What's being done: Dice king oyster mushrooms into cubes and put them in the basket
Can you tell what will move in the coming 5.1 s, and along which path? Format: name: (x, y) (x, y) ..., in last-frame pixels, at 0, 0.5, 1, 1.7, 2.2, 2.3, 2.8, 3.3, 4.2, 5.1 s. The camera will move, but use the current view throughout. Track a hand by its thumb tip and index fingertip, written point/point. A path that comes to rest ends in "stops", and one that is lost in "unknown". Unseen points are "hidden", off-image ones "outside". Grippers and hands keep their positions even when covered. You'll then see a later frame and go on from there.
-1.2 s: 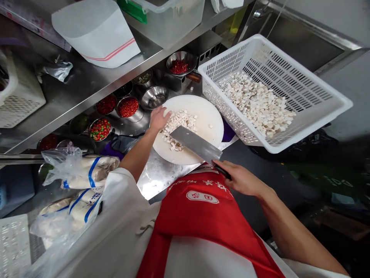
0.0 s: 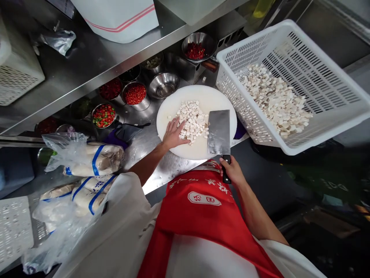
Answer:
cleaver with black handle: (220, 139) (204, 137) (205, 137) (308, 99) (304, 127) (298, 128) (243, 126) (204, 105) (196, 125) (316, 82)
large pile of diced mushrooms: (193, 121) (188, 123) (192, 118) (310, 67) hidden hidden hidden hidden hidden hidden
small pile of diced mushrooms: hidden hidden hidden (220, 95) (220, 95) (220, 95) (196, 110) (191, 106) (194, 122) (338, 41)
left hand: (189, 143)/(184, 121) (166, 125)/(173, 118) (199, 129)/(192, 124) (313, 95)/(309, 76) (281, 73)/(268, 75) (261, 59)/(251, 64) (183, 107)/(179, 102) (188, 109)/(185, 99) (192, 116)/(186, 113) (280, 70)/(275, 67)
right hand: (218, 159)/(224, 160) (203, 157)/(208, 155) (208, 159)/(211, 156) (297, 120)/(299, 119) (310, 157)/(307, 155) (306, 161)/(302, 159) (254, 149)/(252, 149) (218, 125)/(221, 122) (207, 148)/(210, 144) (308, 108)/(312, 108)

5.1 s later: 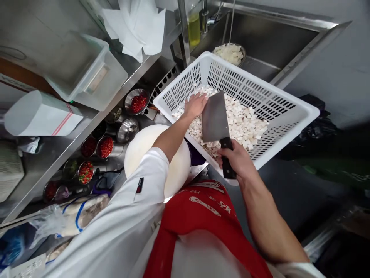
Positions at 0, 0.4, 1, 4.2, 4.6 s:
cleaver with black handle: (216, 124) (199, 161) (177, 159) hidden (139, 184)
blue-striped plastic bag of mushrooms: (73, 251) (73, 251) (73, 251) (81, 274) (91, 226)
left hand: (208, 101)/(206, 97) (145, 132)/(145, 128) (160, 173)/(149, 166) (93, 249)/(99, 251) (93, 216)/(96, 214)
right hand: (216, 150)/(223, 145) (219, 194)/(217, 189) (188, 179)/(193, 177) unknown

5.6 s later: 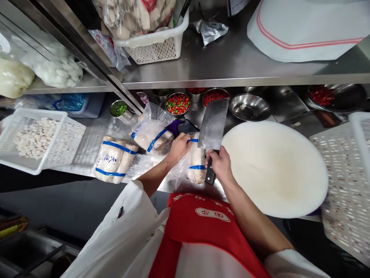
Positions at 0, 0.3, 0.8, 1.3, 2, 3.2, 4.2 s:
cleaver with black handle: (213, 131) (209, 126) (198, 126) (202, 123) (194, 123) (221, 194) (200, 196)
left hand: (189, 141)/(191, 142) (188, 142)/(190, 142) (182, 143)/(184, 145) (184, 140)/(185, 140) (184, 143)/(186, 145) (190, 167)/(189, 163) (201, 162)/(207, 159)
right hand: (208, 150)/(212, 150) (206, 147)/(209, 147) (196, 148)/(198, 147) (197, 144)/(198, 143) (191, 149)/(191, 146) (225, 235)/(223, 230) (198, 243)/(199, 219)

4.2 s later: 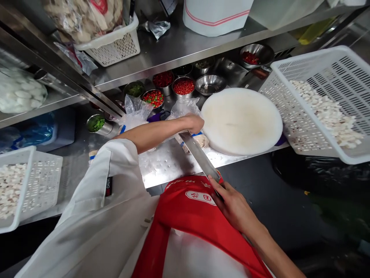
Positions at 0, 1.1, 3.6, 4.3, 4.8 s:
cleaver with black handle: (201, 158) (244, 131) (246, 111) (273, 114) (253, 123)
blue-striped plastic bag of mushrooms: (191, 133) (188, 132) (176, 139) stops
king oyster mushroom: hidden hidden (122, 124) (237, 126) (238, 123)
left hand: (191, 133)/(195, 131) (179, 137)/(173, 131) (122, 166)/(117, 142) (231, 126)/(240, 122) (239, 131)/(238, 121)
right hand: (214, 193)/(207, 175) (249, 163)/(248, 148) (249, 133)/(248, 124) (301, 139)/(282, 129) (286, 136)/(269, 136)

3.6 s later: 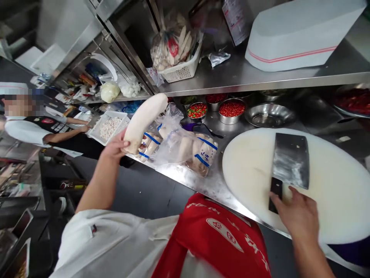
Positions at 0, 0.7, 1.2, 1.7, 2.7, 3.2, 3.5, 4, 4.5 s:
cleaver with black handle: (289, 164) (328, 193) (284, 183) (285, 183) (288, 184) (264, 149) (279, 167) (272, 176) (285, 180)
king oyster mushroom: (143, 122) (262, 174) (265, 172) (262, 171) (262, 172) (256, 167) (262, 173) (262, 174) (263, 171)
left hand: (129, 139)/(140, 129) (253, 169)/(270, 172) (260, 180)/(266, 169) (261, 181)/(261, 169) stops
right hand: (273, 191)/(285, 182) (347, 253)/(334, 223) (319, 229)/(301, 215) unknown

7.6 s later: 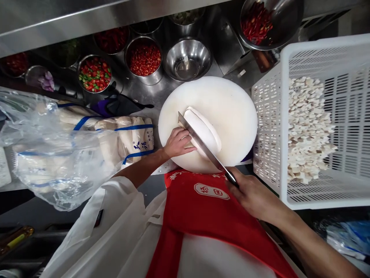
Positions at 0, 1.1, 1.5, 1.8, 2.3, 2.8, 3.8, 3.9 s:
cleaver with black handle: (205, 147) (198, 142) (214, 137) (238, 145) (221, 151) (198, 157) (192, 154) (194, 153)
king oyster mushroom: (194, 140) (192, 139) (193, 137) (195, 136) (182, 150) stops
stack of long mushroom slices: (205, 129) (205, 129) (205, 129) (209, 137) (203, 135) stops
left hand: (195, 151)/(191, 139) (194, 151)/(190, 140) (192, 147)/(195, 136) (190, 143)/(201, 137) (177, 150)/(189, 146) (179, 155)/(177, 141) (180, 158)/(178, 138) (180, 158)/(178, 140)
right hand: (228, 182)/(218, 172) (213, 176)/(210, 167) (227, 184)/(223, 170) (241, 189)/(237, 176) (236, 190)/(228, 176) (216, 183)/(209, 171) (209, 184)/(202, 173) (210, 184)/(204, 172)

